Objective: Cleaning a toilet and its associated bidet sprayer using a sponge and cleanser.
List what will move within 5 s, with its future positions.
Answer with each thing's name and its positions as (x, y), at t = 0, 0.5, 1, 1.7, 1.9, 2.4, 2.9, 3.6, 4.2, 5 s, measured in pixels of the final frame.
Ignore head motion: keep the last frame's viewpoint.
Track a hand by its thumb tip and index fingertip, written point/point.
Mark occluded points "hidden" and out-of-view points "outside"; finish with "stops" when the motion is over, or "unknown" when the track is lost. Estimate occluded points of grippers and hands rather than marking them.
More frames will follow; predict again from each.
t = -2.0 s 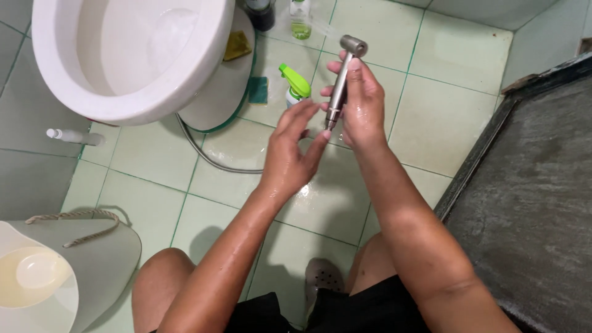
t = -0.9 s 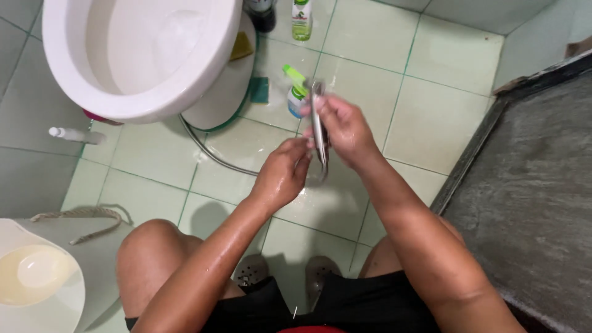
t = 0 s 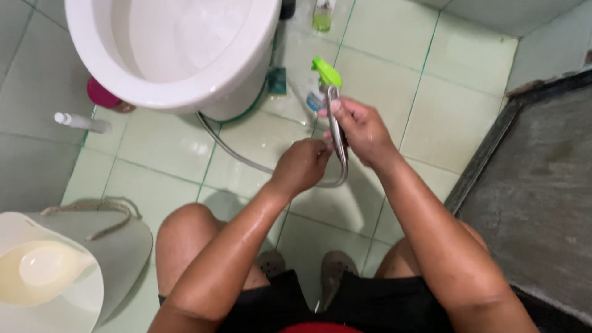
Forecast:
metal bidet sprayer with hose: (336, 122) (333, 120) (331, 115) (331, 91) (345, 79) (340, 81) (352, 89) (359, 88) (402, 77) (383, 93)
left hand: (330, 153)/(327, 154) (321, 125)/(322, 127) (316, 118)/(317, 116) (302, 111)/(299, 91) (298, 106)/(296, 85) (311, 114)/(310, 94) (317, 109)/(318, 92) (323, 109)/(326, 98) (338, 116)/(340, 107) (339, 122)/(340, 116)
right hand: (336, 104)/(321, 110) (332, 105)/(319, 113) (331, 107)/(317, 107) (335, 101)/(326, 75) (345, 89)/(334, 64) (347, 90)/(334, 62) (356, 87)/(344, 73) (363, 78)/(350, 67) (421, 63)/(405, 52) (395, 79)/(376, 72)

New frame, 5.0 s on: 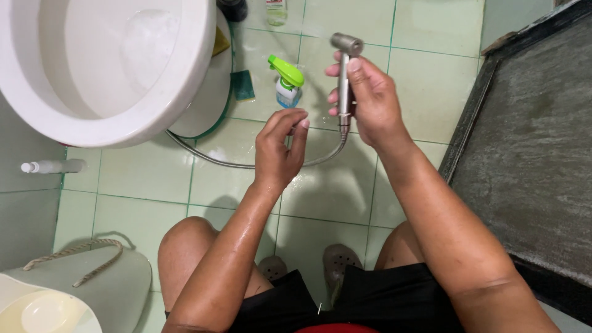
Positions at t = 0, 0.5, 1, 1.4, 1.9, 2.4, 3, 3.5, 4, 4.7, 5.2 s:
metal bidet sprayer with hose: (345, 80) (312, 93) (313, 91) (319, 76) (283, 64) (277, 19) outside outside outside outside (237, 9)
dark bottle with white cap: (233, 9) (233, 9) (233, 9) (233, 9) (233, 9) (233, 9) (233, 9) (233, 9) (233, 9) (233, 9) outside
left hand: (306, 121)/(306, 114) (298, 120)/(299, 114) (311, 107)/(302, 88) (317, 95)/(311, 78) (288, 81)/(279, 60) (280, 31)/(276, 24) (287, 9)/(281, 5) outside outside outside (248, 16)/(239, 9)
right hand: (354, 63)/(335, 57) (315, 83)/(298, 80) (318, 87)/(303, 78) (323, 73)/(311, 65) (282, 75)/(274, 70) (282, 24)/(267, 27) outside unknown

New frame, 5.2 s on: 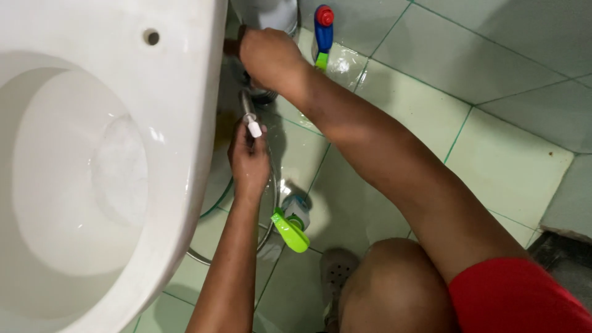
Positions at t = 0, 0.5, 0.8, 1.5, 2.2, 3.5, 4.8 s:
metal bidet sprayer with hose: (251, 120) (254, 124) (264, 122) (275, 126) (278, 141) (280, 130) (297, 156)
spray bottle of yellow-green cleaner: (319, 67) (319, 67) (319, 67) (319, 67) (319, 67) (304, 45) (316, 55)
blue bottle with red cap: (323, 30) (323, 30) (323, 30) (326, 31) (365, 73) stops
dark bottle with white cap: (257, 85) (248, 73) (254, 75) stops
left hand: (261, 132)/(255, 119) (266, 132)/(258, 117) (275, 133)/(267, 118) (284, 138)/(278, 124) (283, 148)/(277, 131) (287, 140)/(283, 124) (299, 171)/(296, 149)
right hand: (257, 77)/(251, 54) (260, 54)/(257, 32) (322, 45)/(333, 17) (332, 51)/(329, 20) (359, 113)/(358, 61) (291, 58)/(325, 25) (366, 114)/(394, 80)

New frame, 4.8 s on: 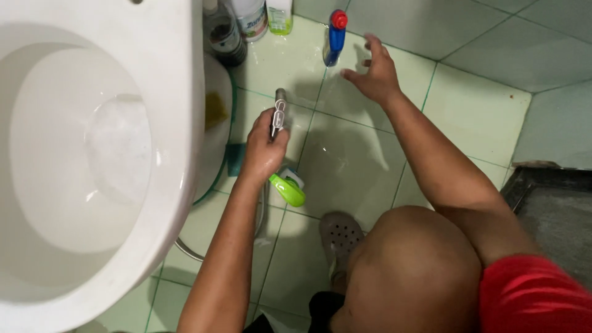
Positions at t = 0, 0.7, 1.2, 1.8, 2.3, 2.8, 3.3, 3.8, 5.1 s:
metal bidet sprayer with hose: (278, 115) (307, 75) (299, 85) (283, 162) (262, 315) (252, 329) outside outside outside
blue bottle with red cap: (336, 38) (309, 31) (324, 34) stops
left hand: (282, 129)/(277, 109) (314, 82)/(307, 70) (306, 99)/(297, 82) (287, 176)/(286, 169) outside/(266, 308) outside outside outside outside
right hand: (340, 76)/(362, 40) (301, 47)/(316, 30) (305, 55)/(319, 44) (293, 96)/(283, 93) (273, 163)/(269, 158) (272, 296)/(260, 284) outside outside outside

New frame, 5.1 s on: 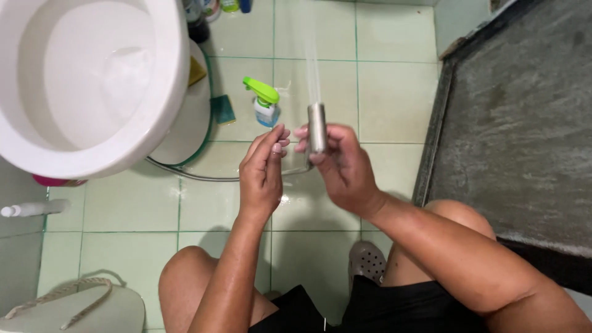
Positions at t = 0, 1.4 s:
metal bidet sprayer with hose: (316, 132) (310, 117)
left hand: (280, 145)/(284, 127) (294, 146)/(293, 120)
right hand: (316, 152)/(318, 131) (306, 135)/(308, 117)

